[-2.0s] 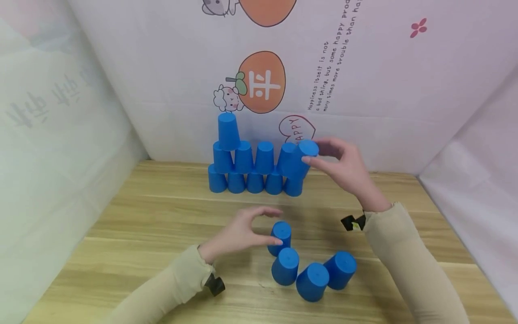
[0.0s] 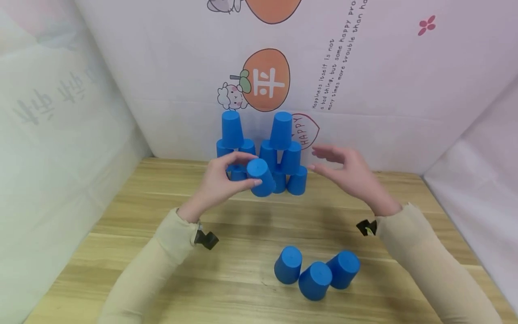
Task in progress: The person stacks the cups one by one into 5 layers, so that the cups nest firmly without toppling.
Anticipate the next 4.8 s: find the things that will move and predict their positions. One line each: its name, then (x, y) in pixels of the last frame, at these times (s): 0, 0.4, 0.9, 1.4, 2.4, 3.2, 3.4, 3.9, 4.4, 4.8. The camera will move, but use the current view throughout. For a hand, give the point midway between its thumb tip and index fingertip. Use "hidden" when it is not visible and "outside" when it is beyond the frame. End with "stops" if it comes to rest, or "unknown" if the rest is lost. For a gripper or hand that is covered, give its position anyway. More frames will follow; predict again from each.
blue plastic cup: (261, 177) (254, 136) (251, 100) (256, 124) (256, 129) stops
blue plastic cup: (343, 269) (343, 269) (343, 269) (343, 269) (343, 269) (343, 269) (343, 269) (344, 270) (342, 268) (335, 246)
left hand: (262, 169) (255, 127) (254, 90) (260, 113) (261, 116) (274, 164) (281, 195) (291, 240) (296, 256) (297, 261)
right hand: (315, 157) (322, 193) (332, 220) (340, 246) (342, 254) (345, 267) (344, 267) (343, 270) (342, 269) (337, 249)

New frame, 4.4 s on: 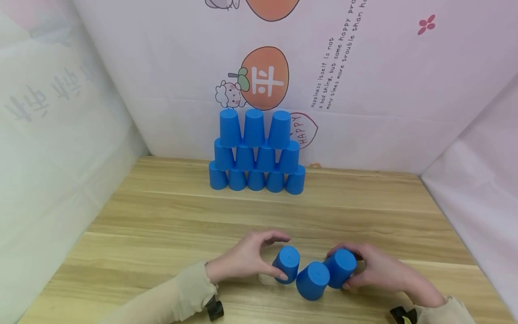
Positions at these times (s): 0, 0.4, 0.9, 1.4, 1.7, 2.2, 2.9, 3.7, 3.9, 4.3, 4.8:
blue plastic cup: (340, 268) (333, 247) (326, 209) (302, 155) (297, 115) (274, 94) (270, 96) stops
blue plastic cup: (287, 265) (287, 265) (287, 265) (287, 265) (287, 265) (287, 265) (287, 265) (287, 265) (287, 265) (286, 263) (281, 246)
right hand: (340, 269) (335, 249) (329, 212) (306, 156) (300, 118) (281, 94) (278, 96) (309, 122) (314, 136) (315, 169) (318, 186)

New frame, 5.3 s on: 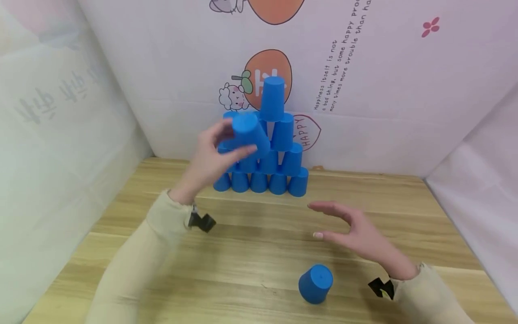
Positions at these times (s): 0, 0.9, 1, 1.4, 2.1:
blue plastic cup: (250, 136) (242, 95) (242, 96) (243, 97) (246, 98)
left hand: (255, 135) (244, 90) stops
right hand: (318, 219) (324, 270) (322, 273) (320, 283) unknown

